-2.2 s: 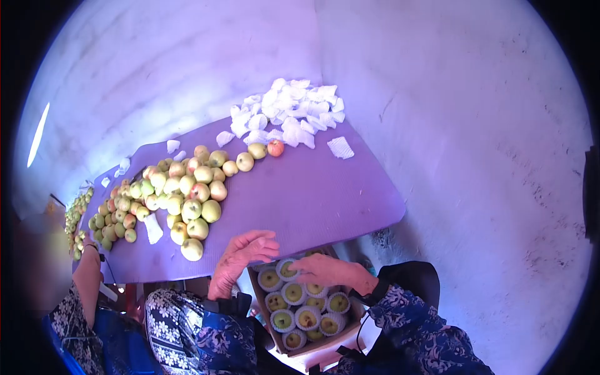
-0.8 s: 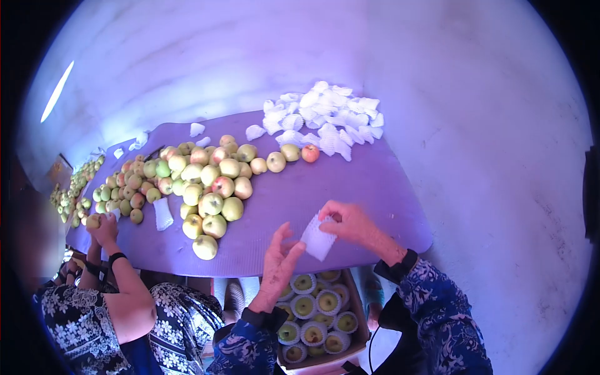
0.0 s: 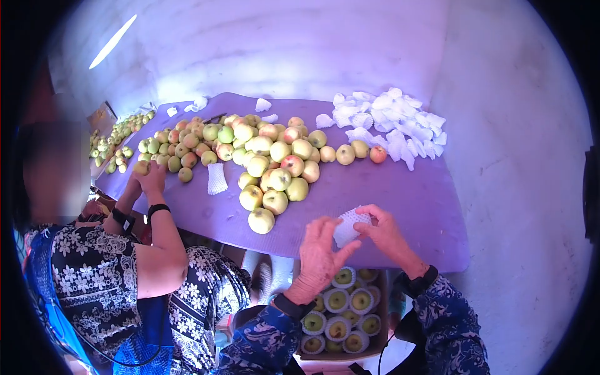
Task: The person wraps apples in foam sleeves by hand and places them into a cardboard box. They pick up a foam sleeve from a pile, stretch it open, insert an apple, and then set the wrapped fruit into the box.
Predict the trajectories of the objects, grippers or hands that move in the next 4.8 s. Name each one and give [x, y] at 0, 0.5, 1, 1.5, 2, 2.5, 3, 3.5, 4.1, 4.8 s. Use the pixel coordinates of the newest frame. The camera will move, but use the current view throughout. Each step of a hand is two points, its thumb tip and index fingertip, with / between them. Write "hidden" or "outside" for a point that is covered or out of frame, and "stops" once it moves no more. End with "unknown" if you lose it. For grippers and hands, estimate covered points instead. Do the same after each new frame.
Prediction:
white foam net sleeve: [350, 228] [332, 233] [325, 245] [319, 245] [328, 232] [362, 226] [388, 233] [376, 239] [379, 312] [388, 341]
yellow-green apple: [279, 179] [279, 179] [279, 179] [272, 179] [338, 175] [389, 228] [398, 228] [374, 252] [356, 291] [379, 310]
left hand: [349, 238]/[338, 219] [336, 245]/[331, 230] [327, 250]/[322, 242] [323, 248]/[318, 243] [329, 234]/[322, 233] [353, 230]/[343, 229] [372, 231]/[365, 229] [350, 236]/[346, 234] [345, 274]/[349, 274] [358, 294]/[356, 286]
right hand: [356, 226]/[357, 212] [337, 230]/[337, 224] [325, 198]/[325, 187] [284, 182]/[269, 176] [337, 175]/[341, 162] [391, 224]/[383, 220] [402, 234]/[392, 220] [378, 268]/[374, 240] [372, 319]/[355, 283] [389, 326]/[371, 299]

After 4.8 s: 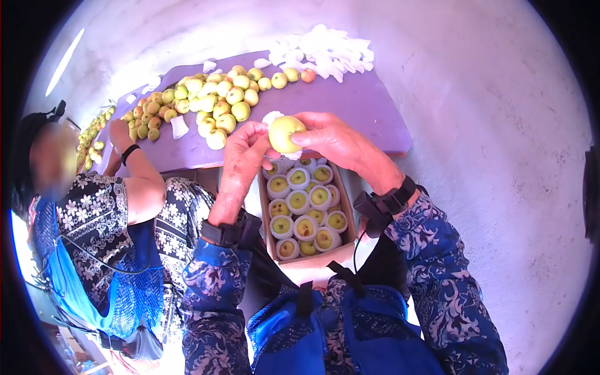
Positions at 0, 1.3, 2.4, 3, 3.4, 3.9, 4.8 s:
white foam net sleeve: [277, 127] [302, 199] [303, 184] [291, 170] [290, 168] [291, 173] [305, 169]
yellow-green apple: [287, 134] [302, 187] [304, 173] [294, 166] [292, 165] [292, 171] [306, 167]
left hand: [272, 133]/[273, 131] [290, 180]/[295, 178] [286, 161]/[288, 163] [296, 177]/[281, 165] [288, 174]/[279, 159] [284, 178]/[284, 164] [271, 160]/[273, 158]
right hand: [292, 137]/[281, 131] [307, 196]/[295, 176] [304, 178]/[300, 161] [295, 174]/[296, 156] [290, 170]/[297, 153] [291, 170]/[294, 162] [308, 167]/[307, 156]

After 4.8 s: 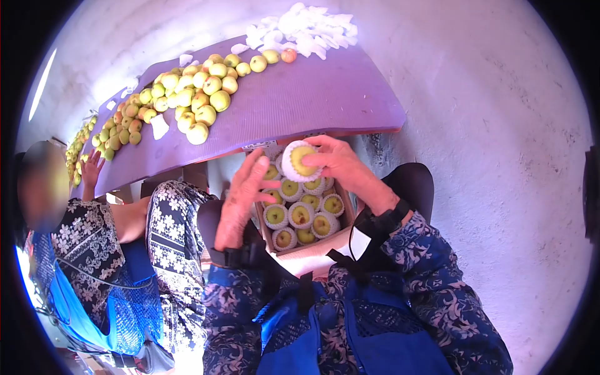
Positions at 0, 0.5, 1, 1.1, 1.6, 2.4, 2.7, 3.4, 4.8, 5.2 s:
white foam net sleeve: [301, 162] [327, 158] [322, 155] [321, 157] [318, 159] stops
yellow-green apple: [303, 160] [328, 157] [323, 155] [322, 157] [318, 159] stops
left hand: [261, 158]/[263, 153] [253, 163]/[263, 163] [250, 173]/[258, 170] [251, 173]/[258, 170] [262, 170]/[267, 166] [275, 166]/[276, 163] [277, 166]/[278, 162] [282, 171]/[282, 166] [239, 113]/[248, 113] [252, 113]/[259, 114]
right hand: [305, 160]/[303, 146] [328, 156]/[331, 149] [322, 153]/[328, 147] [321, 155]/[327, 148] [316, 158]/[321, 153] [313, 161]/[319, 152] [313, 161]/[321, 153] [315, 163]/[322, 152] [326, 173]/[327, 174] [302, 137]/[301, 138]

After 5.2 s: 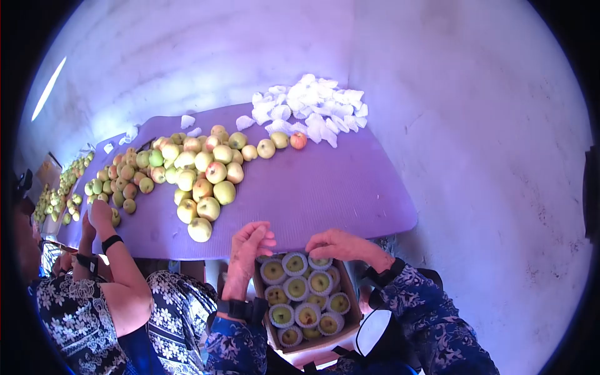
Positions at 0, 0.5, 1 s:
right hand: [314, 256]/[311, 253] [321, 201]/[319, 199] [302, 171]/[300, 167]

